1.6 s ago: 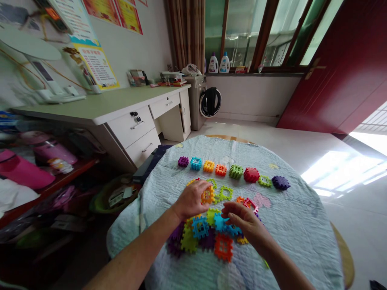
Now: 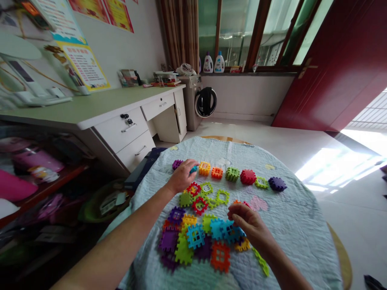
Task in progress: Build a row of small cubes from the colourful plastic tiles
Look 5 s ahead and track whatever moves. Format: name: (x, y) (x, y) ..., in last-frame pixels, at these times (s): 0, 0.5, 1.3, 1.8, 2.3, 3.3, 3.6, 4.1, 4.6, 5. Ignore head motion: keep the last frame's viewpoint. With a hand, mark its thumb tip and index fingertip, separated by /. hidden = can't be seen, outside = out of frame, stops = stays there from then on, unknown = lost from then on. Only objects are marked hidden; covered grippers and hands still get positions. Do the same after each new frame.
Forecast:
solid lime green tile: (184, 248) (184, 248) (184, 248) (184, 248) (184, 236) (177, 216) (172, 216) (160, 214) stops
blue window tile: (195, 236) (195, 236) (195, 236) (195, 236) (199, 227) (215, 219) (215, 220) hidden hidden hidden
left hand: (194, 174)/(200, 167) (189, 197)/(190, 190) (181, 193)/(180, 198) (183, 234)/(184, 216) (187, 246)/(189, 220) (181, 213)/(183, 199) (186, 202)/(190, 193) (199, 209)/(206, 202) (188, 199)/(195, 187) (183, 206)/(189, 196)
right hand: (232, 215)/(229, 211) (228, 223)/(225, 218) (226, 229)/(220, 221) (219, 237)/(212, 227) (205, 258)/(192, 245) (210, 247)/(209, 251) (211, 248)/(212, 254) (214, 243)/(211, 245) stops

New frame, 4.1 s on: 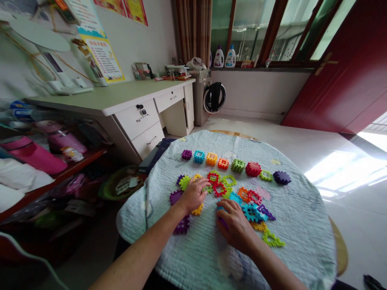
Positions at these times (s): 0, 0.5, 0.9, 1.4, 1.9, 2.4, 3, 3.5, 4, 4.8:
yellow window tiles: (198, 209) (198, 209) (198, 209) (198, 209) (198, 209) (198, 209) (195, 207) (195, 202) (201, 209) (197, 208)
left hand: (205, 192)/(212, 187) (196, 184)/(202, 174) (191, 190)/(196, 182) (198, 184)/(201, 175) (198, 183)/(204, 172) (193, 180)/(200, 169) (192, 220)/(201, 200) (196, 212)/(199, 198) (200, 216)/(207, 202) (199, 201)/(197, 189)

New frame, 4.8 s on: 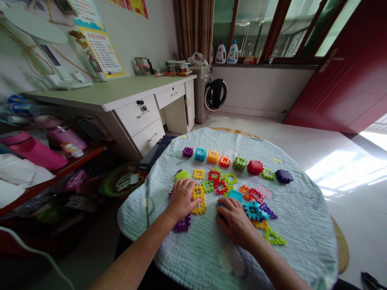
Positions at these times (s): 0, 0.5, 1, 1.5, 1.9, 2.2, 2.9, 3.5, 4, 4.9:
yellow window tiles: (199, 205) (201, 206) (201, 207) (198, 210) (201, 212) (201, 213) (200, 217) (199, 217) (202, 194) (199, 176)
left hand: (200, 199)/(198, 186) (200, 215)/(200, 209) (195, 213)/(198, 215) (198, 218)/(203, 209) (197, 214)/(200, 216) (197, 216)/(204, 220) (199, 205)/(207, 201) (198, 227)/(204, 214) (203, 197)/(200, 189) (198, 182)/(201, 167)

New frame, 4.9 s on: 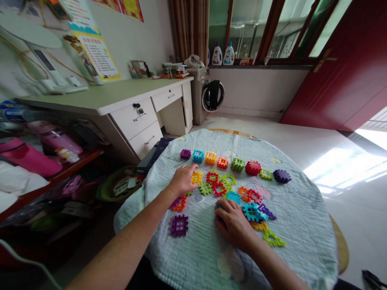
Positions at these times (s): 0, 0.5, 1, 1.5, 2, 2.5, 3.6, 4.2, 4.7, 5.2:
yellow window tiles: (197, 178) (198, 174) (198, 175) (205, 163) (200, 175) (213, 155) stops
solid lime green tile: hidden hidden hidden hidden hidden hidden (180, 180) (197, 189) (204, 196) (202, 198)
solid green tile: (186, 189) (186, 189) (186, 189) (186, 189) (186, 189) (186, 189) (186, 189) (195, 199) (200, 202) (193, 199)
left hand: (196, 184)/(198, 169) (198, 182)/(201, 173) (196, 183)/(199, 175) (201, 170)/(207, 162) (199, 181)/(202, 173) (208, 159)/(214, 153) (179, 178)/(180, 172) (195, 192)/(200, 184) (202, 193)/(202, 194) (181, 179)/(182, 176)

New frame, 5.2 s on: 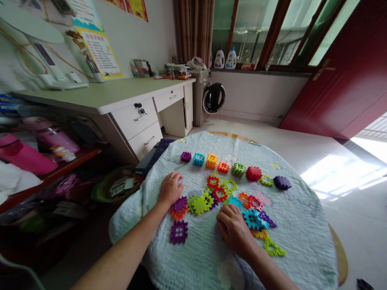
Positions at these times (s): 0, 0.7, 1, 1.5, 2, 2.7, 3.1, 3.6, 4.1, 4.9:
solid lime green tile: (203, 203) (197, 211) (196, 227) (205, 202) (205, 204) (206, 209) (201, 218) (210, 211) (250, 204) (266, 178)
right hand: (219, 219)/(218, 227) (200, 218)/(191, 203) (196, 237)/(193, 221) (202, 208)/(205, 197) (205, 210)/(206, 199) (206, 217)/(205, 204) (202, 229)/(200, 216) (210, 222)/(206, 206) (251, 212)/(246, 197) (268, 184)/(263, 174)

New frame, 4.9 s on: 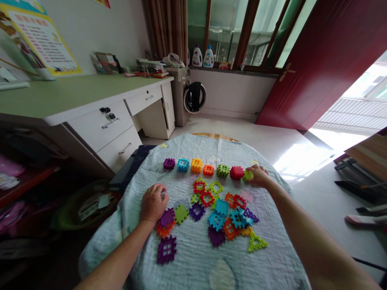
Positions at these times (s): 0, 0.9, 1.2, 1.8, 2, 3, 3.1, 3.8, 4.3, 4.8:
red frame tile: (199, 187) (199, 187) (199, 187) (199, 187) (199, 187) (199, 187) (199, 187) (195, 187) (192, 187) (200, 202)
right hand: (250, 181)/(245, 172) (250, 203)/(250, 194) (252, 212)/(247, 207) (248, 219)/(243, 215) (250, 213)/(245, 207) (217, 204)/(209, 197) (213, 204)/(203, 196) (200, 192)/(196, 190) (193, 193)/(195, 186) (210, 198)/(201, 198)

